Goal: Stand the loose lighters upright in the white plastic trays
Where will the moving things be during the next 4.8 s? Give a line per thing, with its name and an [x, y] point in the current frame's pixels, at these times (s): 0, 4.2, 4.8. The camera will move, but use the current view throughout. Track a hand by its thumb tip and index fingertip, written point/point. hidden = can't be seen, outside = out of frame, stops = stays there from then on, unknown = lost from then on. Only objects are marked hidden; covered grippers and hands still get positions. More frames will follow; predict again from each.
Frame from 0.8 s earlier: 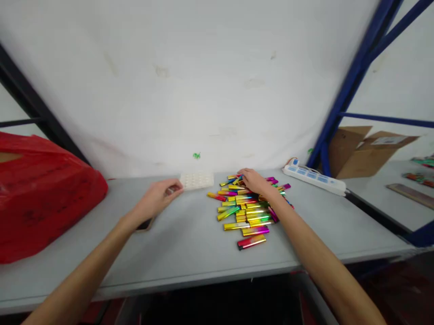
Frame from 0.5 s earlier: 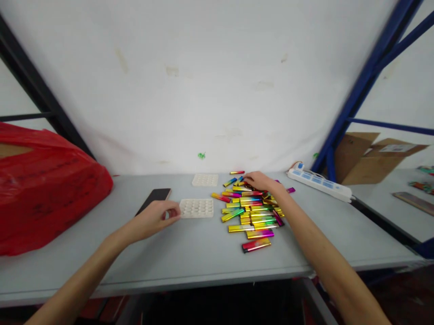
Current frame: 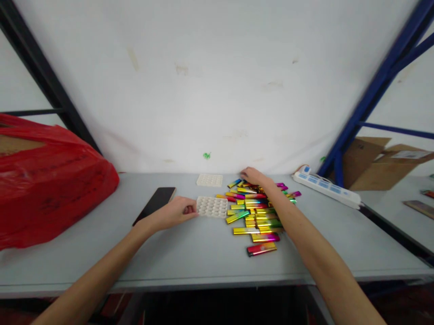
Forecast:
right hand: [242, 176]/[241, 175] [251, 177]/[252, 176] [251, 181]/[249, 179]

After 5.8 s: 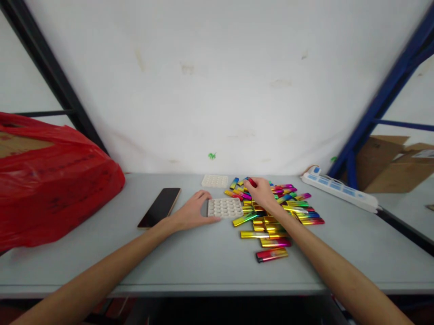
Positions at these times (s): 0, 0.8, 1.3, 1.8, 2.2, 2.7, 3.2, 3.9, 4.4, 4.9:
red and gold lighter: [252, 182] [211, 186] [212, 190] [207, 193] stops
green and gold lighter: [245, 218] [245, 218] [245, 218] [245, 218] [245, 218] [245, 218] [245, 218] [236, 211] [242, 187] [241, 189]
left hand: [219, 219]/[214, 203] [219, 220]/[219, 200] [219, 220]/[219, 200] [220, 219]/[219, 199] [218, 220]/[217, 200] [211, 223]/[212, 199] [213, 221]/[213, 199] [206, 218]/[206, 197] [216, 216]/[215, 197] [216, 214]/[215, 197]
right hand: [244, 180]/[253, 190] [220, 186]/[223, 190] [219, 190]/[220, 191] [230, 180]/[233, 182] [240, 194]/[243, 193] [241, 188]/[242, 191] [241, 200]/[243, 198] [235, 214]/[236, 215] [236, 180]/[239, 190] [235, 182]/[245, 194]

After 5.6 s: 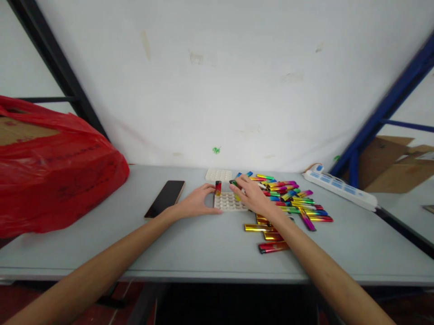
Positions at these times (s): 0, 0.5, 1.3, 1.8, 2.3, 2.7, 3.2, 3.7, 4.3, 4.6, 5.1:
green and gold lighter: [236, 191] [221, 194] [217, 192] [217, 192] [217, 192] [217, 192] [217, 192] [217, 192] hidden hidden hidden
red and gold lighter: [274, 246] [274, 246] [269, 247] [246, 179] [242, 186] [239, 191] [230, 195] [220, 196] stops
silver and gold lighter: hidden hidden hidden hidden hidden hidden hidden hidden [260, 181] [256, 177] [246, 184]
right hand: [230, 185]/[236, 192] [218, 194]/[224, 195] [273, 252]/[264, 246] [243, 183]/[243, 178] unknown

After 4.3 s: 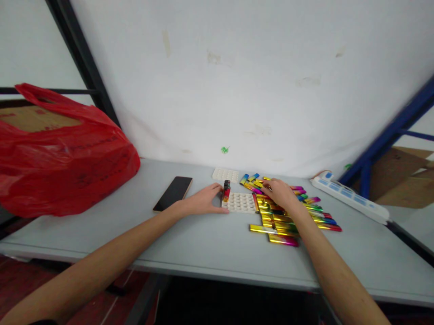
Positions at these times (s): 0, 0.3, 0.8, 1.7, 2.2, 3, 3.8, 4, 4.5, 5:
silver and gold lighter: [267, 183] [263, 179] [254, 185] [243, 191] [245, 191] [228, 199] [225, 197] stops
blue and gold lighter: [243, 179] [243, 179] [243, 179] [243, 179] [243, 179] [243, 179] [245, 178] [248, 172] [251, 178] [247, 191]
right hand: [262, 187]/[263, 188] [262, 183]/[263, 181] [252, 178]/[249, 185] [234, 189]/[245, 200] [236, 190]/[245, 199] [224, 199]/[230, 202] [238, 184]/[242, 175] [244, 179]/[242, 170] [246, 179]/[246, 178] [237, 186]/[248, 198]

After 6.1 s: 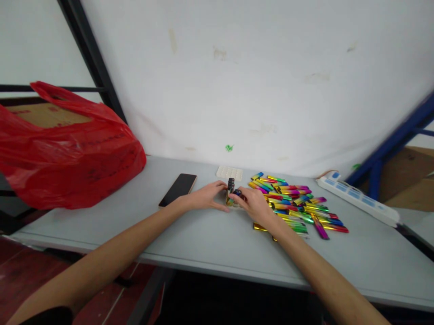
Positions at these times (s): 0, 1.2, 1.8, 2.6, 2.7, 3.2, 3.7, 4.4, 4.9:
blue and gold lighter: [257, 176] hidden [247, 181] [257, 176] [256, 178] [253, 185] [254, 186] [241, 186] [237, 188]

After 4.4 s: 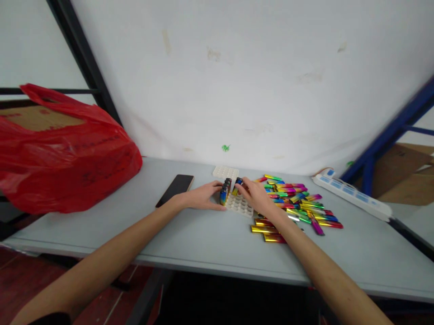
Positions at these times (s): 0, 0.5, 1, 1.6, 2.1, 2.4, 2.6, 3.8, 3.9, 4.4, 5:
red and gold lighter: hidden hidden [260, 182] [260, 181] [260, 173] [261, 177] [257, 175] [242, 187] [237, 189] [233, 190] [233, 190]
right hand: [236, 185]/[239, 189] [237, 185]/[240, 189] [259, 176]/[259, 182] [260, 182]/[258, 181] [258, 172]/[259, 173] [255, 171]/[259, 182] [250, 173]/[249, 181] [238, 184]/[244, 193] [236, 186]/[242, 194] [243, 183]/[245, 188] [256, 188]/[253, 183]

